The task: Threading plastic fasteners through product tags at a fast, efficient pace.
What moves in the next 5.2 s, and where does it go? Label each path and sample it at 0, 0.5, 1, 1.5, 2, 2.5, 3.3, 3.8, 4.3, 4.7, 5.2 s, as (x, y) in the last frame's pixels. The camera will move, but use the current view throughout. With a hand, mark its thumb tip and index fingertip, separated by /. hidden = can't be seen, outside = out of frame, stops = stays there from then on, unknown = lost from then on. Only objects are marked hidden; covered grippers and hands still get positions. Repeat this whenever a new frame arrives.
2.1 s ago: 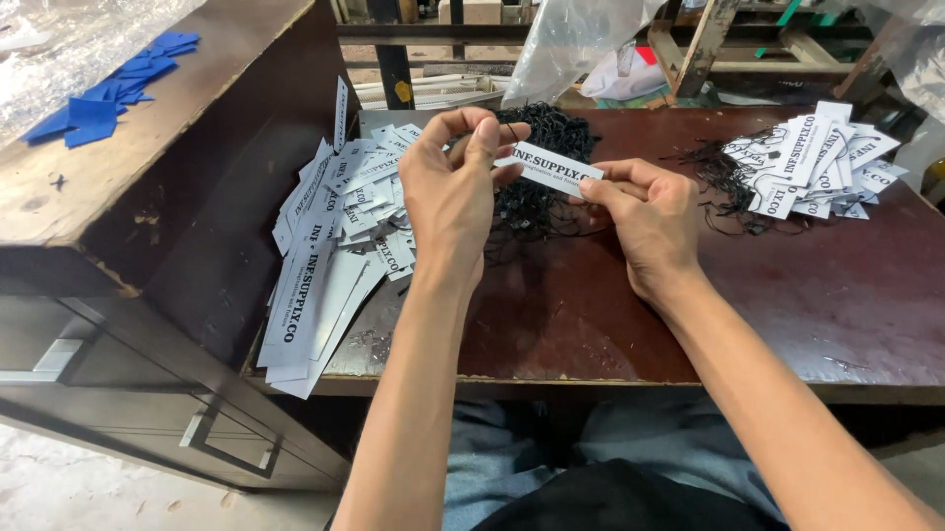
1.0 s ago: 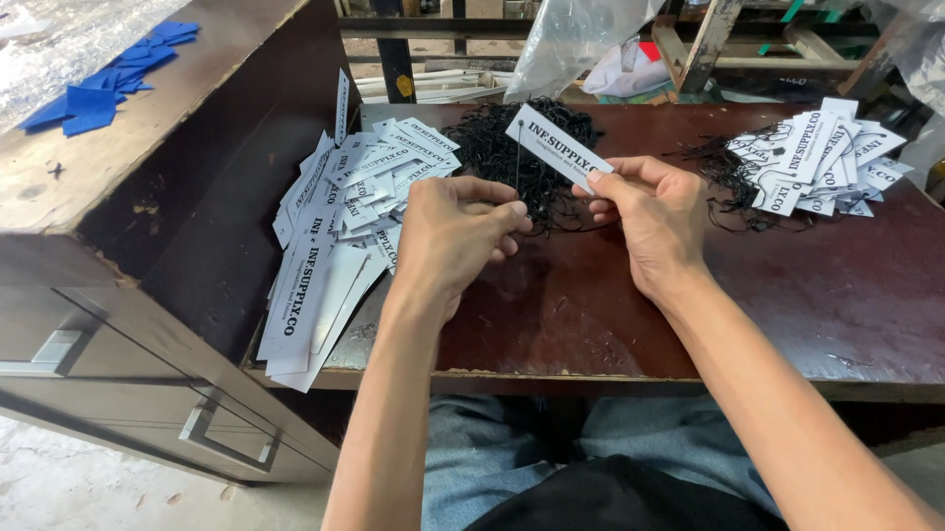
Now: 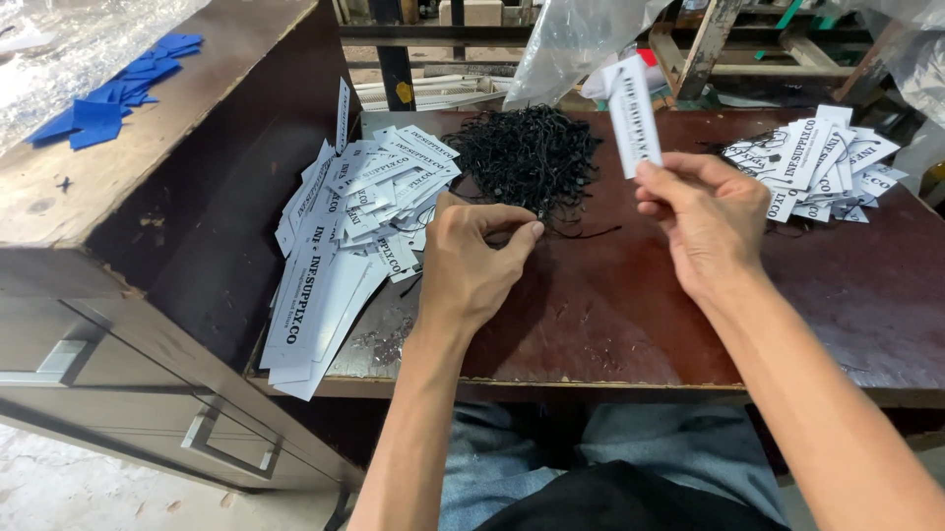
white printed product tag: (632, 117) (840, 120) (832, 158) (823, 159) stops
black string fastener: (583, 235) (583, 235) (583, 235) (583, 235) (560, 228) (536, 221) (533, 224) (544, 221) (548, 212) (551, 206) (562, 209)
left hand: (530, 225)/(539, 213) (532, 228)/(537, 233) (532, 225)/(534, 230) (515, 224)/(526, 222) (497, 214)/(503, 212) (505, 210)/(514, 209) (521, 184)/(507, 166) (412, 134)/(397, 119) (480, 173)/(472, 160) (548, 212)/(547, 166) (507, 187)/(507, 168)
right hand: (637, 164)/(650, 159) (822, 154)/(837, 145) (826, 162)/(833, 166) (604, 186)/(615, 176) (538, 226)/(531, 212) (544, 196)/(549, 203) (541, 206)/(542, 215) (547, 201)/(553, 215) (557, 202)/(557, 202) (556, 194)/(559, 203) (573, 186)/(578, 201)

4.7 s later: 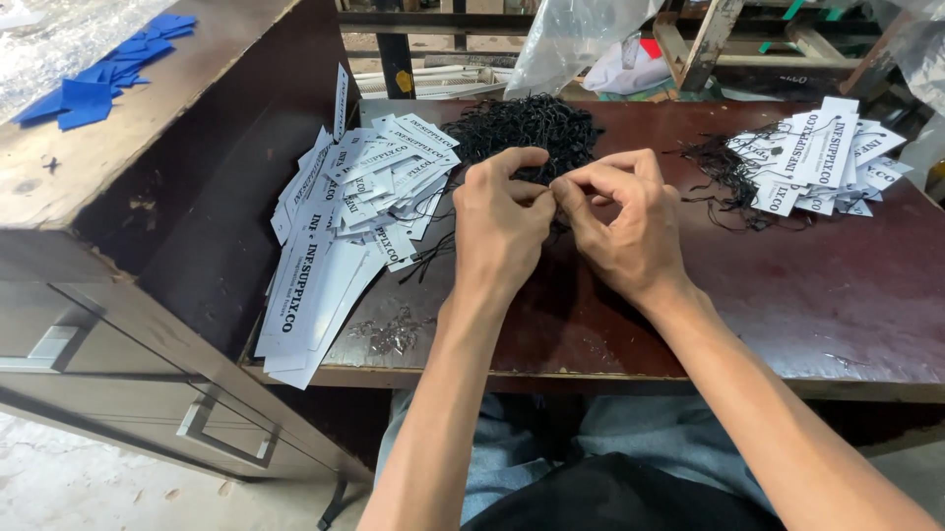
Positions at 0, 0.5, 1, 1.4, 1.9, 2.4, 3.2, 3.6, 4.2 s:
white printed product tag: hidden hidden (383, 158) (392, 151) (505, 144) (523, 151) (566, 157) (569, 160) (574, 175)
left hand: (549, 201)/(549, 154) (508, 176)/(508, 157) (384, 173)/(372, 155) (367, 150)/(369, 152) (489, 184)/(493, 173) (514, 204)/(517, 183) (536, 200)/(547, 180) (539, 202)/(548, 184) (540, 204)/(547, 191)
right hand: (558, 184)/(561, 193) (575, 176)/(580, 191) (571, 178)/(575, 197) (583, 180)/(575, 184) (565, 190)/(570, 177) (565, 193)/(561, 179) (537, 192)/(549, 184) (539, 202)/(552, 187) (539, 211)/(571, 186)

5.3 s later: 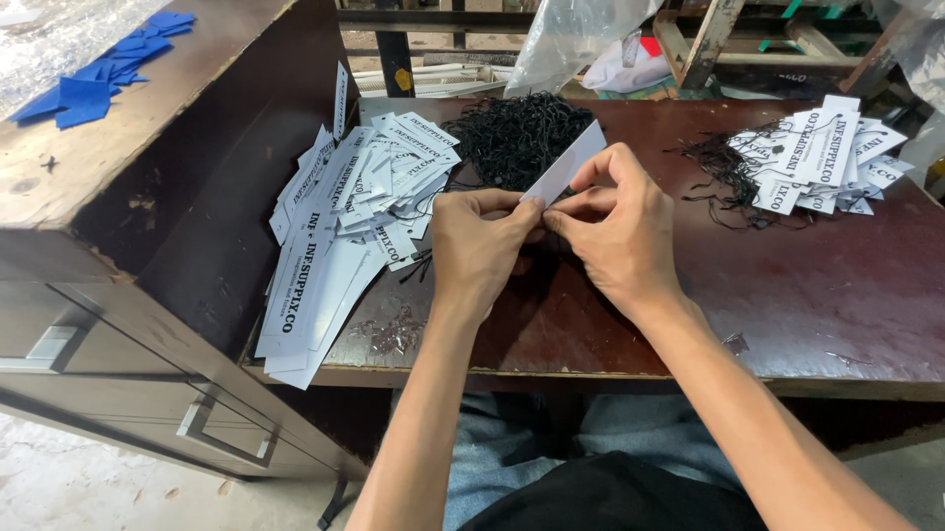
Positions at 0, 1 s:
left hand: (539, 206)/(536, 199) (529, 188)/(537, 182)

